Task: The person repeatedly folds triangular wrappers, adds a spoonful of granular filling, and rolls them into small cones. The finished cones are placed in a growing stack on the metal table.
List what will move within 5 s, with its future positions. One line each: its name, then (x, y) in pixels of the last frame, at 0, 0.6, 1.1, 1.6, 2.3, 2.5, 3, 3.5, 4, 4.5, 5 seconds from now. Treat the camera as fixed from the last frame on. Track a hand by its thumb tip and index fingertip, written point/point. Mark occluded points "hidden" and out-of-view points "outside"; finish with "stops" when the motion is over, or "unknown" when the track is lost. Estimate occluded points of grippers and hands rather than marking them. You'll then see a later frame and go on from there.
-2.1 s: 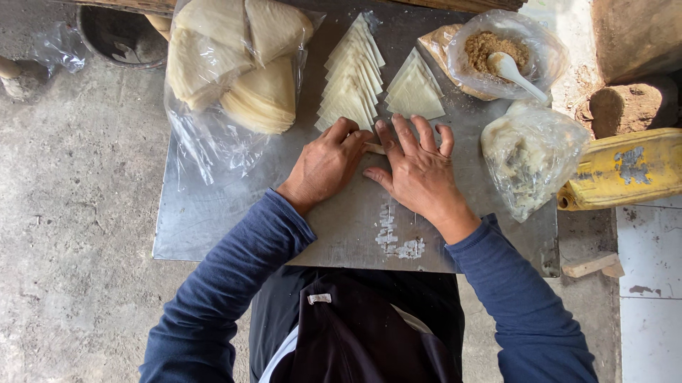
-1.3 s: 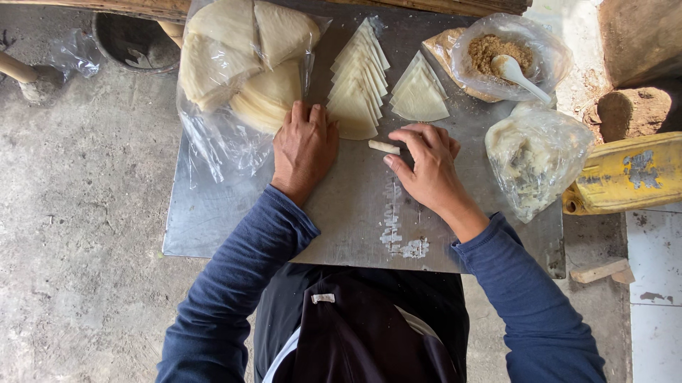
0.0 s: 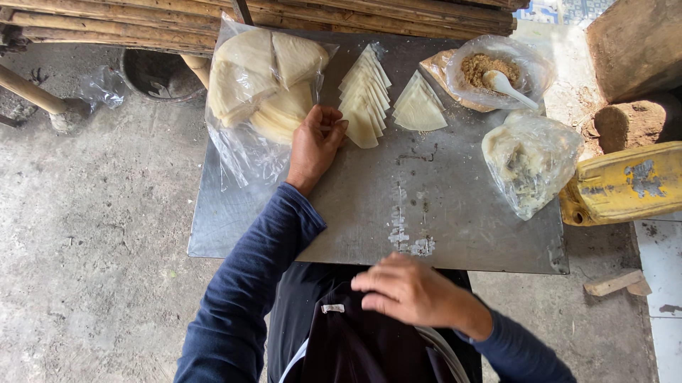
white plastic spoon: (507, 88) (507, 88) (507, 88) (501, 82) (523, 81) (507, 84) (521, 84) (417, 156) (410, 165) stops
triangular pastry wrapper: (360, 128) (376, 112) (392, 152) (392, 169) stops
left hand: (344, 123)/(339, 119) (345, 118)/(344, 121) (371, 148)/(370, 143) (374, 172)/(370, 162) stops
right hand: (364, 302)/(358, 283) (389, 114)/(389, 112) (393, 175)/(391, 166) (488, 100)/(488, 95) (537, 92)/(540, 94) (518, 99)/(519, 103) (538, 97)/(537, 99) (439, 157)/(437, 157) (428, 169)/(428, 166) (427, 167)/(426, 165) (431, 164)/(431, 165)

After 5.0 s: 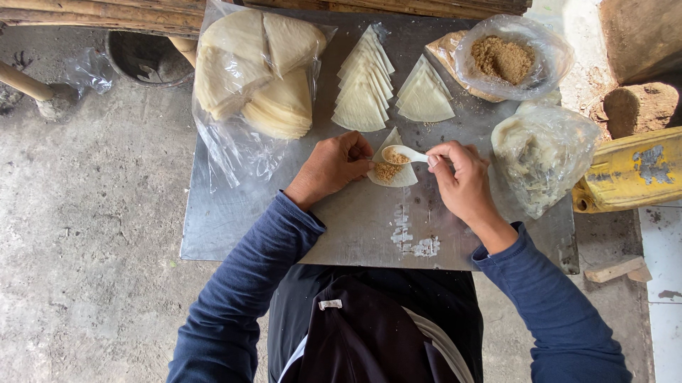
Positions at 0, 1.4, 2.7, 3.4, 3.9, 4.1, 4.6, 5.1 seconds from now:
white plastic spoon: (410, 155) (411, 166) (506, 73) (408, 169) (403, 173) (401, 183) (404, 162) (505, 59)
right hand: (431, 157)/(430, 157) (434, 173)/(432, 170) (525, 100)/(524, 92) (439, 187)/(428, 171) (432, 190)/(424, 176) (429, 198)/(420, 183) (434, 175)/(429, 165) (504, 91)/(507, 72)

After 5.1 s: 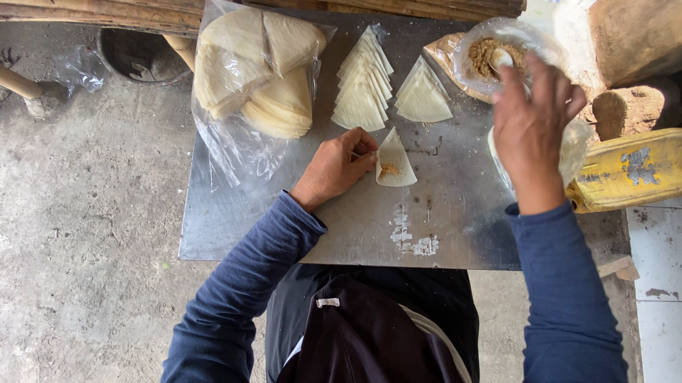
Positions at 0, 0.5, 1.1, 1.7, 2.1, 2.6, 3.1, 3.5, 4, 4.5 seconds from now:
triangular pastry wrapper: (394, 162) (395, 161) (390, 157) (392, 156) (393, 155) (394, 154) (392, 154) (391, 151) stops
left hand: (373, 157)/(373, 147) (380, 167)/(377, 157) (379, 172)/(381, 163) (385, 177)/(384, 165) (387, 177)/(387, 164) (387, 162)/(381, 151) (384, 168)/(376, 159) (384, 167)/(378, 156) (380, 159)/(377, 152) (380, 153)/(376, 147)
right hand: (502, 93)/(505, 74) (417, 178)/(409, 170) (395, 176)/(394, 165) (395, 182)/(391, 169) (404, 172)/(400, 164) (397, 168)/(398, 163) (389, 174)/(395, 163) (390, 168)/(392, 161) (391, 162)/(392, 157) (388, 159)/(390, 154)

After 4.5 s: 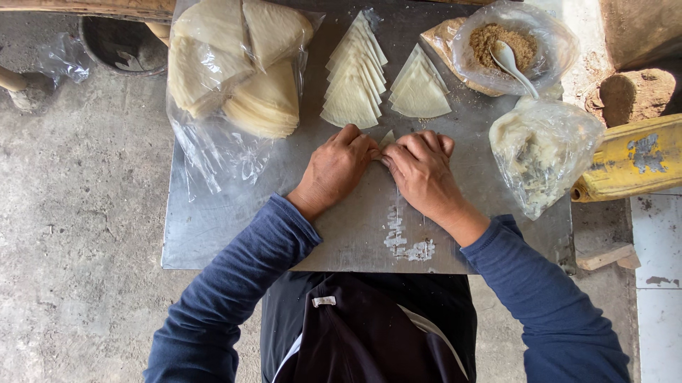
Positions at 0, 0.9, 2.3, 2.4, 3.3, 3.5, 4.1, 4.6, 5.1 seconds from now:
triangular pastry wrapper: (384, 147) (387, 141) (397, 122) (396, 125) hidden hidden hidden hidden hidden
triangular pastry wrapper: hidden hidden hidden hidden (355, 108) (355, 108) (349, 89) (425, 56) (377, 150)
left hand: (375, 153)/(370, 147) (378, 151)/(377, 141) (329, 117)/(316, 108) (328, 117)/(316, 111) (334, 108)/(326, 95) (337, 106)/(328, 96) (341, 106)/(334, 96) (347, 116)/(344, 107) (366, 153)/(358, 143)
right hand: (384, 160)/(385, 154) (390, 149)/(392, 145) (396, 133)/(399, 117) (398, 131)/(402, 120) (379, 252)/(382, 248) (374, 344)/(360, 325) (358, 99)/(361, 94) (435, 45)/(438, 45) (375, 181)/(372, 173)

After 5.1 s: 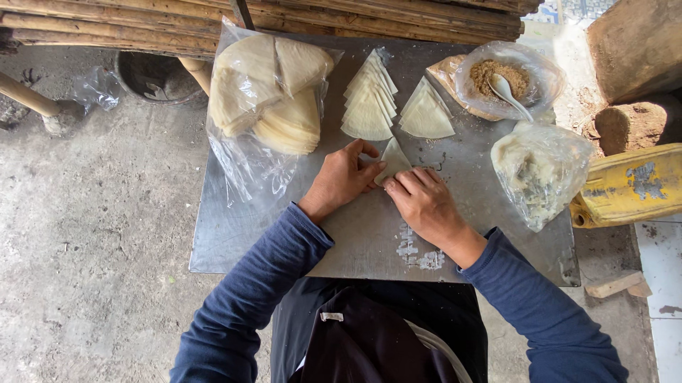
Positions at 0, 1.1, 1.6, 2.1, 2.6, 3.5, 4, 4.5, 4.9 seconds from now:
white plastic spoon: (507, 94) (515, 90) (516, 91) (429, 153) (406, 168) (534, 77) (517, 95) stops
left hand: (382, 165)/(374, 157) (381, 172)/(376, 164) (381, 171)/(375, 163) (377, 172)/(371, 164) (375, 169)/(371, 162) (376, 168)/(374, 161) (378, 175)/(377, 167) (382, 179)/(382, 172) (384, 179)/(382, 172)
right hand: (390, 190)/(387, 182) (530, 106)/(529, 108) (536, 104)/(532, 111) (453, 157)/(453, 157) (430, 180)/(428, 171) (559, 104)/(555, 102) (422, 197)/(415, 186) (412, 187)/(407, 179) (404, 182)/(407, 172)

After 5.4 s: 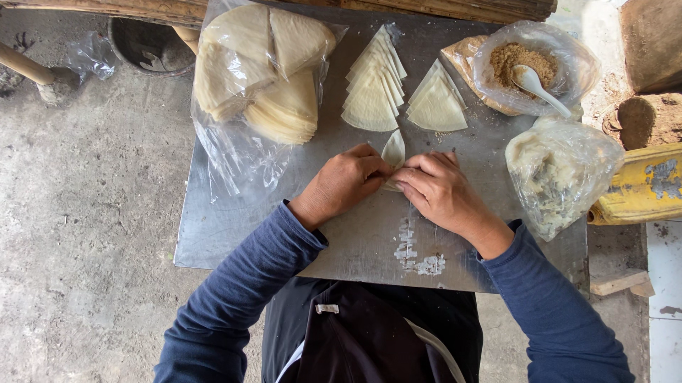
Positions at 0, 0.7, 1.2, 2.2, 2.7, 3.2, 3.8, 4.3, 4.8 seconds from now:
triangular pastry wrapper: (393, 160) (393, 159) (392, 155) (392, 151) (390, 148) (392, 144) (390, 144) (390, 142) (391, 148)
left hand: (383, 181)/(385, 171) (385, 192)/(387, 175) (387, 164)/(382, 157) (382, 164)/(378, 158) (382, 159)/(376, 153) (380, 151)/(377, 145) (379, 149)/(381, 138) (376, 147)/(383, 134) (382, 153)/(383, 141)
right hand: (398, 189)/(395, 178) (401, 183)/(400, 173) (399, 164)/(399, 159) (388, 170)/(394, 167) (389, 165)/(393, 162) (392, 159)/(395, 155) (395, 151)/(398, 147) (396, 149)/(398, 142) (395, 156)/(397, 150)

